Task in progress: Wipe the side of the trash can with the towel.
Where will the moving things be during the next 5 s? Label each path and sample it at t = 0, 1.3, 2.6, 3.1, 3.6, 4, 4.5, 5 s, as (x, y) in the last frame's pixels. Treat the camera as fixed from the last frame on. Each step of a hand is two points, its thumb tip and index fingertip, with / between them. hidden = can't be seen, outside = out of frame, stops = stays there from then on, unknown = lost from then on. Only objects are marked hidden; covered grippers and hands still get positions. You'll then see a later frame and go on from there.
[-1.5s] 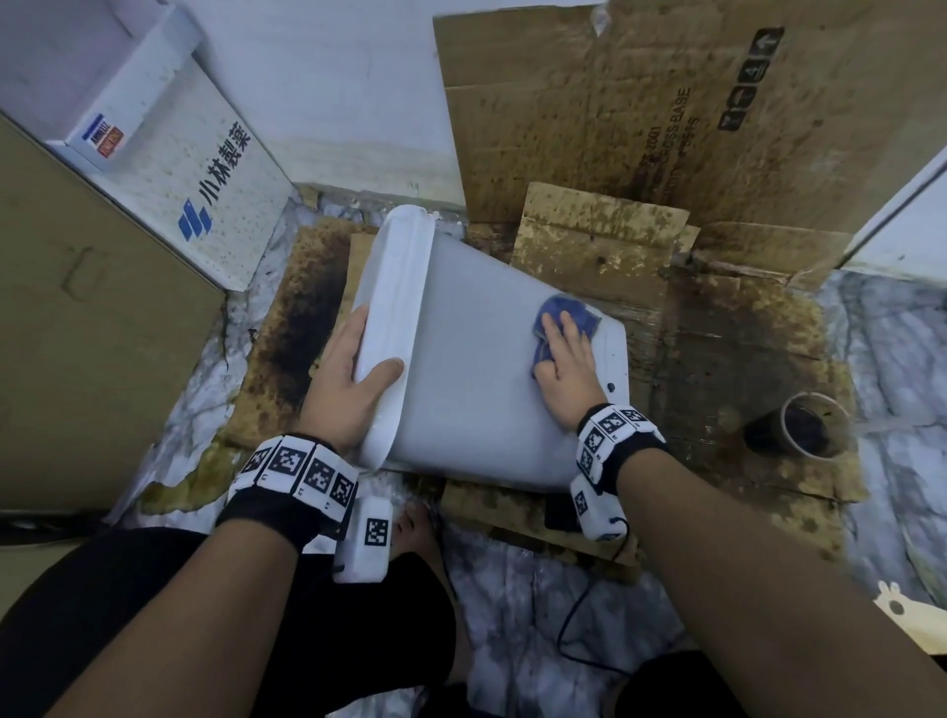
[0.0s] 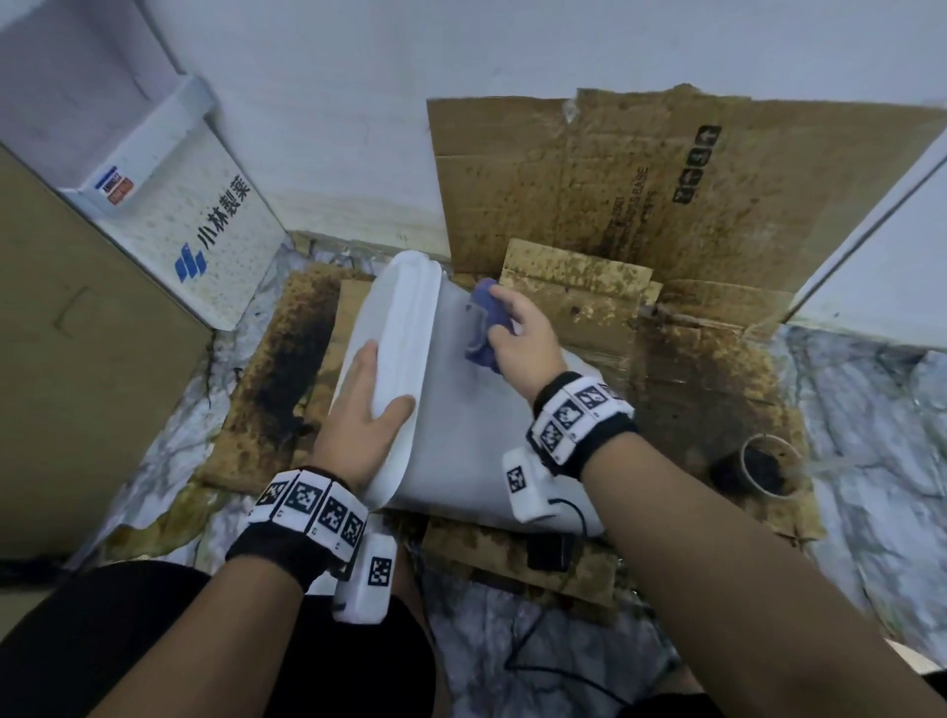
white and gray trash can: (459, 400) (468, 396) (510, 396) (518, 394) stops
blue towel: (487, 321) (584, 370) (570, 371) (569, 283) (570, 254) (617, 358) (773, 559) (722, 435)
left hand: (406, 396)/(371, 338) (385, 398)/(364, 341) (526, 381)/(521, 325) (533, 380)/(524, 322) (543, 382)/(532, 324) (574, 386)/(561, 329) (691, 408)/(668, 341) (613, 435)/(571, 356)
right hand: (496, 331)/(491, 291) (586, 377)/(586, 351) (556, 405)/(551, 356) (566, 283)/(561, 270) (573, 250)/(556, 244) (602, 393)/(590, 337) (780, 544)/(731, 489) (701, 506)/(698, 418)

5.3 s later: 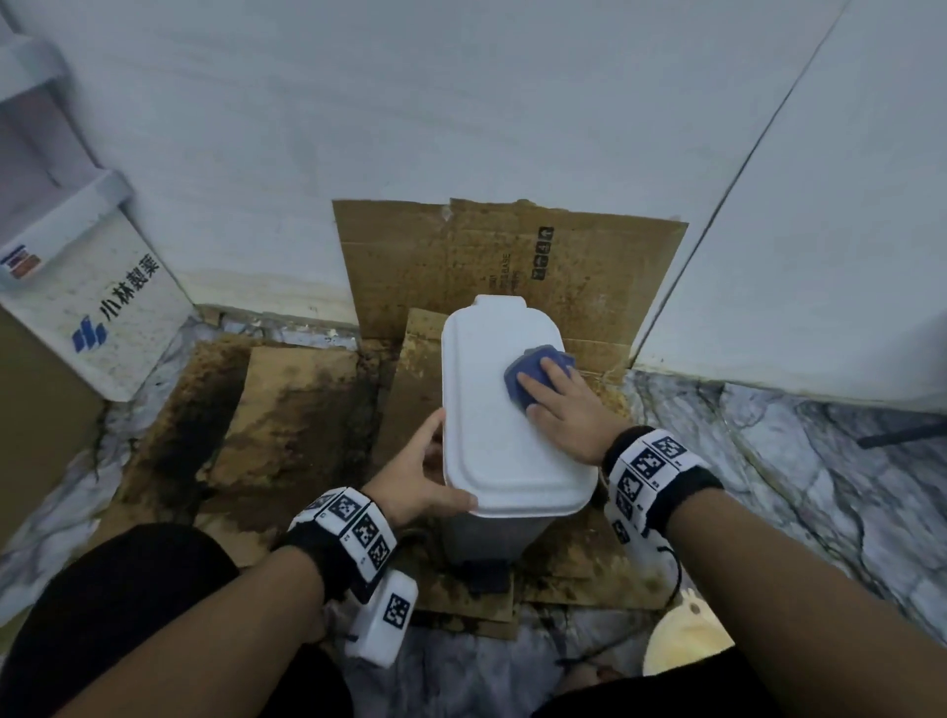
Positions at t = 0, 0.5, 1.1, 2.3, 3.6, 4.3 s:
blue towel: (536, 373) (503, 303) (465, 361) (447, 407) (602, 479) hidden
left hand: (484, 501)/(455, 410) (470, 473)/(444, 390) (467, 497)/(444, 411) (439, 513)/(455, 452) (450, 502)/(448, 449) unknown
right hand: (528, 404)/(519, 372) (495, 330)/(485, 309) (456, 398)/(443, 388) (441, 459)/(439, 466) (594, 486)/(588, 452) unknown

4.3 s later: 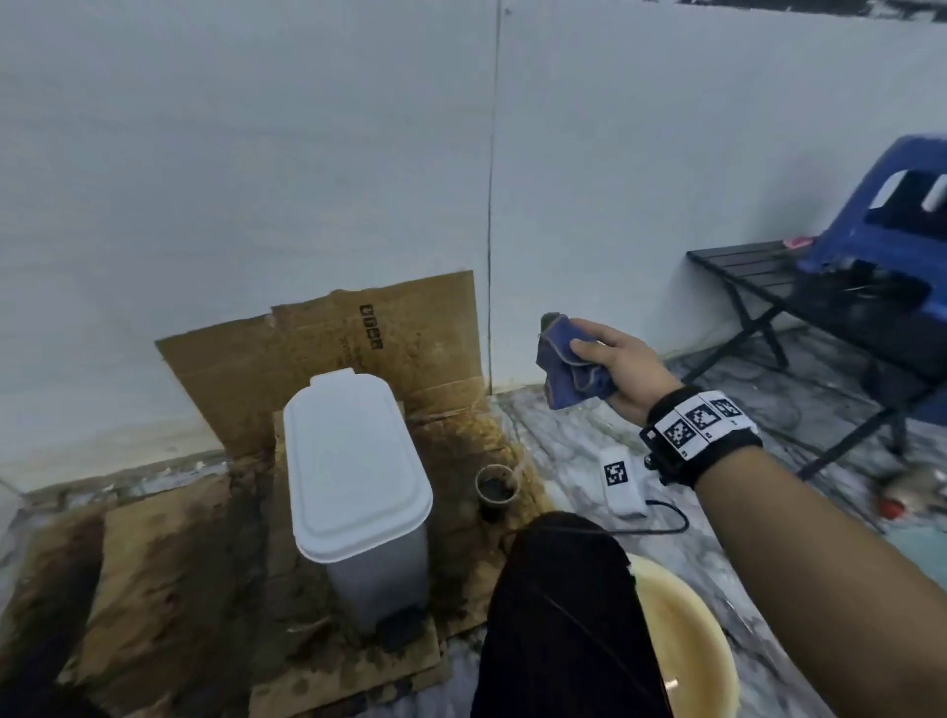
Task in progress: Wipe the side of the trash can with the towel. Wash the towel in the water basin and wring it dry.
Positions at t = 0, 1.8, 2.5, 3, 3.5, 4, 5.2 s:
white and gray trash can: (363, 496) (363, 496) (364, 476) (347, 463) (368, 474) (367, 473) (359, 484)

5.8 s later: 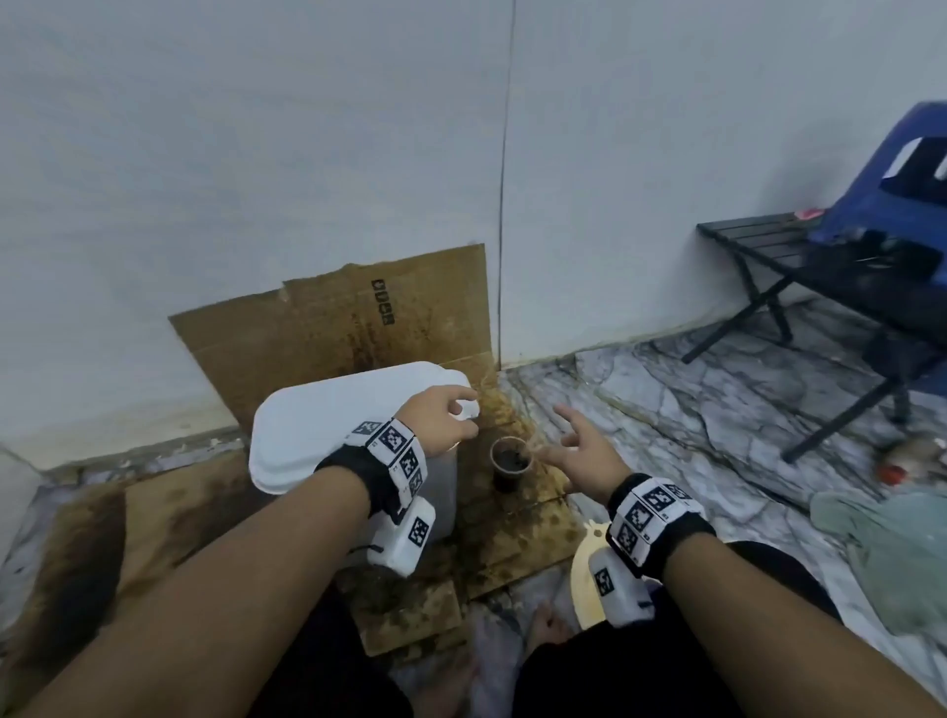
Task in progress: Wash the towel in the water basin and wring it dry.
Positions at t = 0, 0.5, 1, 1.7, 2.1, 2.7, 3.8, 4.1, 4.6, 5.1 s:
blue towel: hidden (663, 599) (662, 606) (655, 602) (665, 587) (671, 591) (668, 601) (670, 597) (687, 547) (614, 467)
left hand: (479, 424)/(479, 394) (639, 552)/(644, 527) (645, 635)/(644, 595) (663, 640)/(661, 599) (651, 612)/(669, 586) (671, 556)/(660, 595) (663, 564)/(647, 602) (660, 565)/(652, 588) (682, 542)/(687, 543) (585, 454)/(586, 437)
right hand: (535, 446)/(553, 402) (676, 565)/(697, 540) (665, 627)/(680, 604) (663, 623)/(660, 584) (659, 601)/(656, 566) (676, 563)/(658, 582) (681, 571)/(673, 601) (686, 573)/(666, 591) (688, 536)/(688, 531) (606, 442)/(615, 444)

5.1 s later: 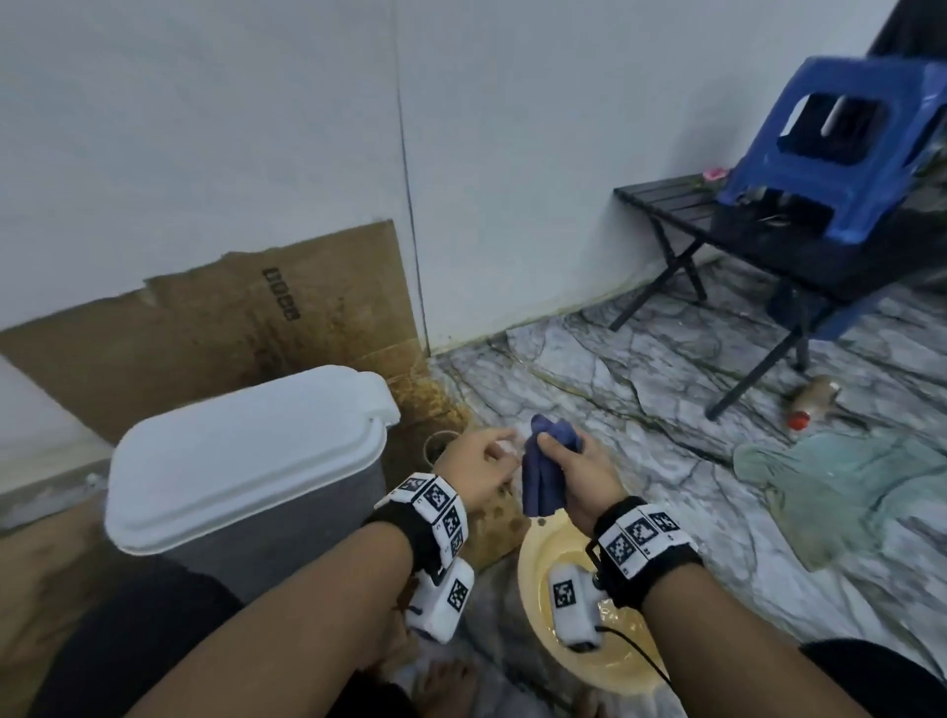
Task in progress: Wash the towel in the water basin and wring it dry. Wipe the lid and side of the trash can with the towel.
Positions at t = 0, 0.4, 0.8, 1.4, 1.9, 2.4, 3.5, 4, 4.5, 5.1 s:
blue towel: (546, 465) (433, 450) (389, 437) (380, 437) (386, 434) (392, 451) (405, 478) (402, 463) (420, 452) (402, 438)
left hand: (515, 454)/(515, 433) (349, 434)/(347, 405) (351, 427)/(334, 390) stops
right hand: (536, 437)/(546, 436) (419, 423)/(431, 400) (379, 427)/(380, 397) (374, 429)/(360, 409) (381, 435)/(365, 416) (384, 433)/(366, 416) (393, 456)/(379, 440) (390, 437)/(382, 416) (418, 424)/(406, 413) (402, 421)/(400, 406)

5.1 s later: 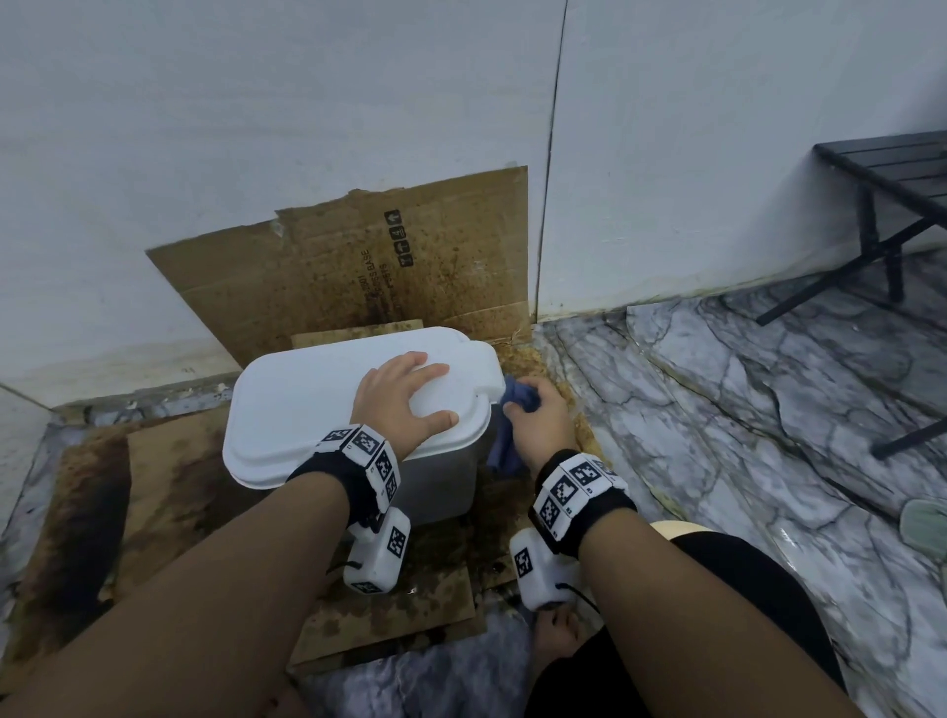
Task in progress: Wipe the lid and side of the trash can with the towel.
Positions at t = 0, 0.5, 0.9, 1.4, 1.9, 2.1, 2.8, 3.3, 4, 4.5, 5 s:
white and gray trash can: (364, 422) (364, 422) (364, 422) (364, 422) (364, 422) (364, 422) (364, 422) (364, 422) (364, 422) (364, 422) (274, 435)
blue towel: (509, 423) (527, 367) (460, 348) (358, 363) (205, 413) (258, 398) (290, 348) (202, 445) (501, 356) (496, 370) (376, 359)
left hand: (453, 406)/(443, 360) (437, 397)/(423, 345) (286, 449)/(249, 392) (266, 483)/(229, 417) (259, 482)/(231, 418) (267, 485)/(234, 418) (264, 485)/(235, 421) (261, 487)/(246, 431) (263, 470)/(233, 422) (448, 392)/(441, 342) (326, 381)/(307, 322)
right hand: (512, 404)/(511, 387) (518, 367)/(561, 331) (466, 371)/(466, 328) (369, 404)/(358, 355) (219, 453)/(206, 402) (271, 396)/(236, 367) (313, 374)/(284, 338) (240, 460)/(207, 459) (516, 377)/(498, 338) (490, 385)/(489, 336) (376, 380)/(376, 326)

